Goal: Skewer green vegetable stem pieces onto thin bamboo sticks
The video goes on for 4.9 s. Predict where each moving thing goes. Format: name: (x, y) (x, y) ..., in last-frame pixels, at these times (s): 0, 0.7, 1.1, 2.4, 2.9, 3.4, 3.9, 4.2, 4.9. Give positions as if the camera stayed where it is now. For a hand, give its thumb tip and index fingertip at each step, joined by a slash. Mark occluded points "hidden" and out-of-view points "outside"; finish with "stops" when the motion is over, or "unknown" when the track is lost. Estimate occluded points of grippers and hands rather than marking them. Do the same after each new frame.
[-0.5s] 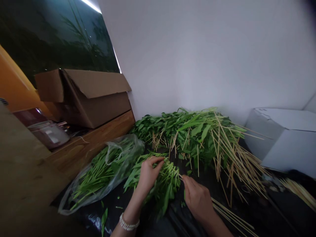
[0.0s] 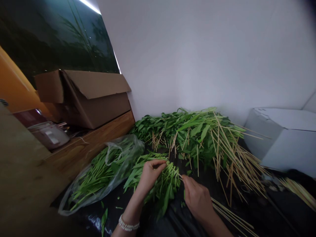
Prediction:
bamboo skewer with greens: (177, 174) (177, 174) (177, 176) (181, 156) (173, 160) (161, 118) (176, 124) (175, 127) hidden
left hand: (167, 164)/(167, 163) (164, 161)/(165, 159) (168, 168)/(167, 168) (166, 177)/(165, 166) (185, 175)/(187, 174) (165, 128)/(167, 129) (176, 131)/(175, 131) (168, 145)/(170, 144) (155, 170)/(157, 170)
right hand: (187, 183)/(181, 177) (187, 183)/(180, 178) (187, 185)/(180, 178) (194, 175)/(189, 172) (187, 182)/(181, 177) (182, 182)/(178, 173) (184, 183)/(177, 176) (189, 179)/(182, 175) (196, 184)/(195, 187)

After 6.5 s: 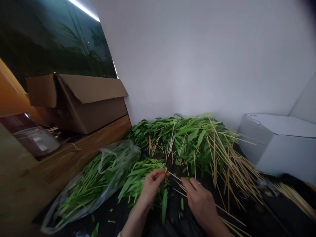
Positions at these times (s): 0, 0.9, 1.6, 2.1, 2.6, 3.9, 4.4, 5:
thin bamboo skewer: (181, 180) (179, 182) stops
leafy green stem piece: (165, 182) (165, 182) (164, 183) (164, 182) (164, 183) (165, 185) (175, 186) (175, 187)
left hand: (167, 173)/(167, 172) (167, 175)/(166, 173) (167, 175)/(166, 173) (167, 176)/(166, 174) (167, 176)/(166, 174) (167, 176)/(167, 178) (176, 185)/(176, 187) (155, 164)/(156, 163)
right hand: (189, 187)/(181, 179) (188, 189)/(179, 180) (187, 189)/(178, 182) (185, 189)/(179, 181) (186, 189)/(179, 181) (184, 190)/(178, 186) stops

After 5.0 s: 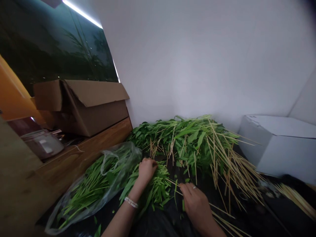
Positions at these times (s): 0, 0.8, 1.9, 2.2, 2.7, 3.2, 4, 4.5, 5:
leafy green stem piece: (156, 165) (166, 179) (167, 185) (167, 185) (173, 187) (171, 190) (171, 189) (172, 187) (172, 186)
leafy green stem piece: hidden hidden hidden hidden hidden (158, 165) (147, 150) (155, 163) (164, 174)
left hand: (156, 166)/(157, 165) (168, 175)/(168, 173) (169, 178)/(168, 178) (167, 178)/(168, 178) (174, 185)/(175, 186) (157, 165)/(159, 165) (149, 149)/(148, 149) (158, 161)/(155, 162) (169, 176)/(169, 174)

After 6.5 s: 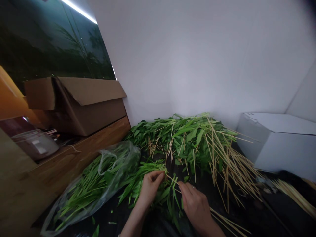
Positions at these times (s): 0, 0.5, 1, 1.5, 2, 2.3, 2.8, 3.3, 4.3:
thin bamboo skewer: (177, 183) (177, 184) (177, 184) (179, 183) (183, 180) (184, 178) (186, 178) (184, 179) (183, 181)
leafy green stem piece: (164, 174) (165, 174) (172, 183) (173, 184) hidden hidden hidden hidden hidden
left hand: (167, 174)/(166, 173) (166, 175)/(167, 175) (173, 183)/(174, 187) (160, 172)/(160, 165) (151, 162)/(154, 153) (153, 163)/(149, 153) (164, 185)/(166, 185) (160, 169)/(163, 169) (158, 162)/(157, 159)
right hand: (185, 190)/(178, 184) (184, 190)/(177, 185) (183, 191)/(176, 186) (187, 188)/(180, 185) (189, 185)/(183, 182) (190, 184)/(185, 180) (191, 184)/(187, 181) (189, 185)/(185, 182) (188, 185)/(183, 183)

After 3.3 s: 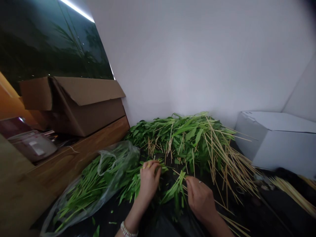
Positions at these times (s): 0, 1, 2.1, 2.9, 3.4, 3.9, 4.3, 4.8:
thin bamboo skewer: (185, 178) (183, 180) (181, 181) (179, 182) (179, 181) (192, 171) (186, 174) (184, 175)
leafy green stem piece: (159, 165) (159, 160) (168, 171) (170, 173) (171, 176) hidden hidden hidden
left hand: (160, 168)/(163, 168) (158, 162)/(157, 159) (167, 172)/(168, 169) (169, 174)/(171, 175) (177, 180)/(177, 180) (164, 196)/(165, 181) (147, 174)/(148, 173) (147, 165)/(149, 164)
right hand: (190, 184)/(185, 181) (188, 185)/(183, 182) (187, 187)/(180, 180) (186, 188)/(179, 183) (185, 187)/(179, 181) (198, 179)/(194, 176) (194, 181)/(190, 179) (192, 182)/(187, 179)

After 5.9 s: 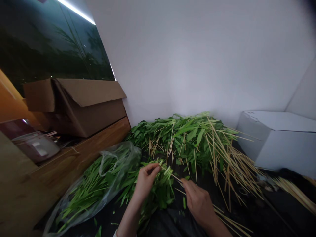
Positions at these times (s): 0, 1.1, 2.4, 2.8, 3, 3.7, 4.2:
thin bamboo skewer: (179, 180) (177, 180) (177, 168) (165, 161) (166, 138) (174, 133) hidden
left hand: (161, 168)/(162, 166) (166, 176)/(166, 173) (185, 182)/(187, 178) (171, 164)/(172, 166) (169, 144)/(169, 145) (171, 140)/(172, 138) (155, 176)/(156, 177)
right hand: (188, 188)/(180, 180) (187, 189)/(179, 182) (189, 184)/(183, 181) (184, 188)/(179, 178) (183, 189)/(178, 178) (194, 181)/(186, 174) (194, 193)/(193, 195)

